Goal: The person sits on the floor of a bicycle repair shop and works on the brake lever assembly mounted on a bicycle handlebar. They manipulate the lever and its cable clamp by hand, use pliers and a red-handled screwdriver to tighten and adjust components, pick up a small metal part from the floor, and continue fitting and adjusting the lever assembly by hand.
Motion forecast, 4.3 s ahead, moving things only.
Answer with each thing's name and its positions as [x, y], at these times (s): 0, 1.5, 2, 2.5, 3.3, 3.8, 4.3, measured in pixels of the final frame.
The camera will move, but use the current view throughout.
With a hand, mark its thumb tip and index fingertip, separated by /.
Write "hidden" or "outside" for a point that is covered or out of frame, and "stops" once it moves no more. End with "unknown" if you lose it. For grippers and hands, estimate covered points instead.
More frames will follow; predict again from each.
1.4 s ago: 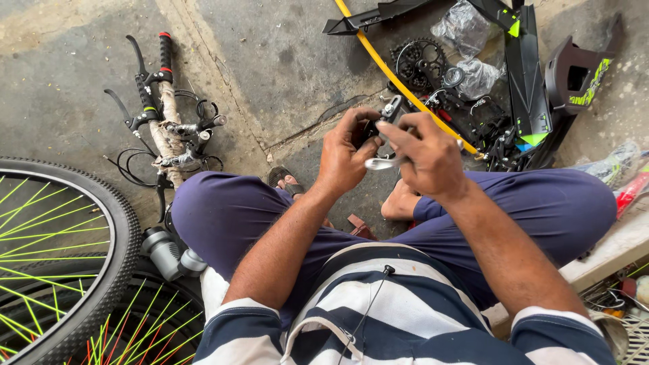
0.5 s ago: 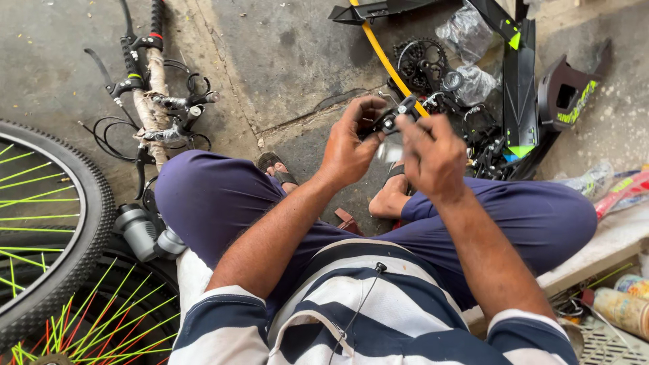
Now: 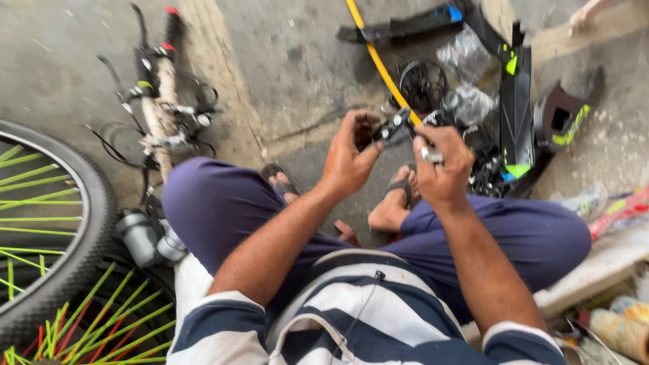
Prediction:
black bicycle brake caliper: [391, 128] [357, 166] [317, 190] [329, 207] [336, 198] [325, 193] [329, 190]
silver L-shaped socket wrench: [434, 154] [447, 199] [383, 213] [385, 221] [370, 199] [332, 188] [338, 181]
left hand: [381, 144]/[375, 121] [362, 159]/[366, 143] [318, 185]/[321, 171] [319, 204]/[323, 193] [331, 204]/[323, 193] [327, 199]/[323, 191] [333, 193]/[329, 183]
right hand: [416, 142]/[416, 129] [396, 218]/[405, 162] [346, 236]/[355, 169] [346, 241]/[350, 194] [370, 211]/[365, 199] [331, 189]/[338, 183] [332, 186]/[344, 185]

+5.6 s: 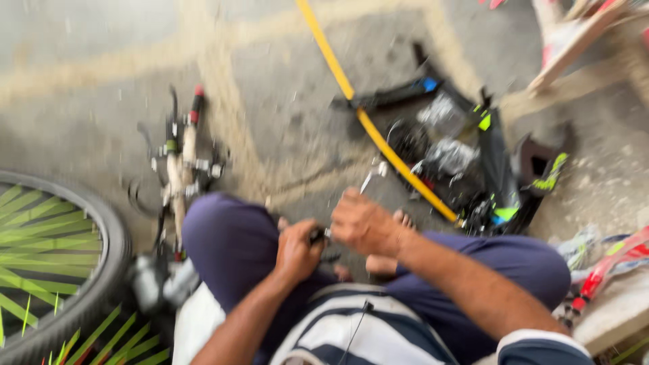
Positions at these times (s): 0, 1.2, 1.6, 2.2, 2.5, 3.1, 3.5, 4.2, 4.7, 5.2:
black bicycle brake caliper: [316, 236] [352, 214] [354, 191] [349, 195] [353, 217] [363, 238] [361, 229] [348, 211] [353, 224] [350, 206]
silver L-shaped socket wrench: [360, 193] [403, 202] [411, 217] [371, 232] [418, 217] [401, 231] [405, 227] [386, 206] [398, 207] [406, 307]
left hand: [325, 241]/[320, 233] [350, 224]/[351, 185] [375, 209]/[369, 190] [356, 213]/[350, 195] [351, 234]/[358, 222] [373, 258]/[374, 234] [370, 255]/[370, 217] [344, 181]/[357, 187] [352, 189]/[360, 195] [349, 181]/[358, 183]
right hand: [338, 237]/[347, 231] [383, 197]/[377, 204] [380, 209]/[389, 198] [354, 208]/[358, 223] [375, 237]/[387, 234] [371, 243]/[367, 230] [381, 233]/[368, 217] [362, 208]/[356, 182] [362, 206]/[363, 191] [458, 341]/[452, 338]

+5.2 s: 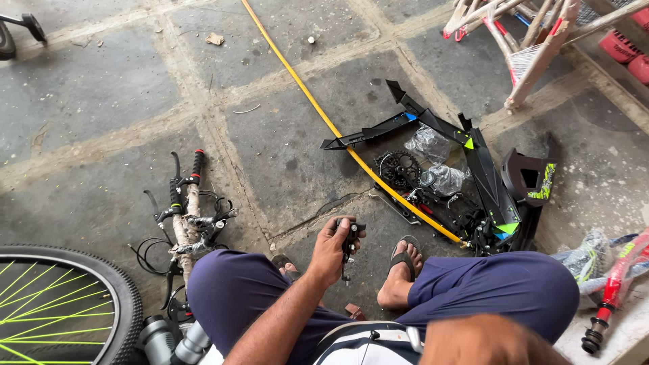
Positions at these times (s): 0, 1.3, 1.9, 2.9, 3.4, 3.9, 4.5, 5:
black bicycle brake caliper: [350, 241] [348, 232] [347, 239] [343, 230] [349, 234] stops
silver L-shaped socket wrench: [414, 338] [372, 230] [388, 234] [366, 244] [371, 252] [370, 247] [403, 244] [406, 214]
left hand: [345, 218]/[354, 218] [343, 217]/[352, 214] [349, 218]/[357, 218] [353, 226]/[354, 223] [358, 230]/[361, 227] [356, 230]/[357, 226] [350, 226]/[358, 223] [351, 225]/[355, 222]
right hand: outside/[464, 364] [355, 231]/[357, 218] [362, 241]/[354, 228] [352, 245]/[355, 251] [360, 246]/[360, 258] [360, 240]/[356, 256] [390, 251]/[392, 244] [393, 231]/[389, 221]

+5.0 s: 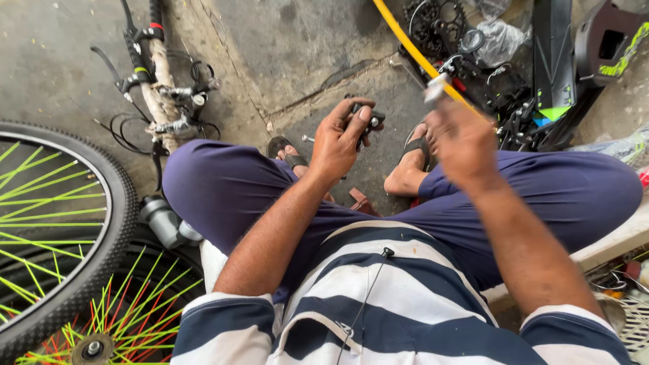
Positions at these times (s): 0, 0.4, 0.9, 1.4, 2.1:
silver L-shaped socket wrench: [446, 99] [458, 110] [389, 143] [447, 84] [394, 136]
left hand: [368, 110]/[374, 105] [376, 117]/[377, 107] [377, 113]/[375, 103] [380, 118]/[375, 108] [383, 116]/[378, 105]
right hand: [423, 121]/[421, 109] [396, 142]/[415, 135] [383, 136]/[389, 143] [391, 132]/[402, 128] [389, 131]/[388, 137]

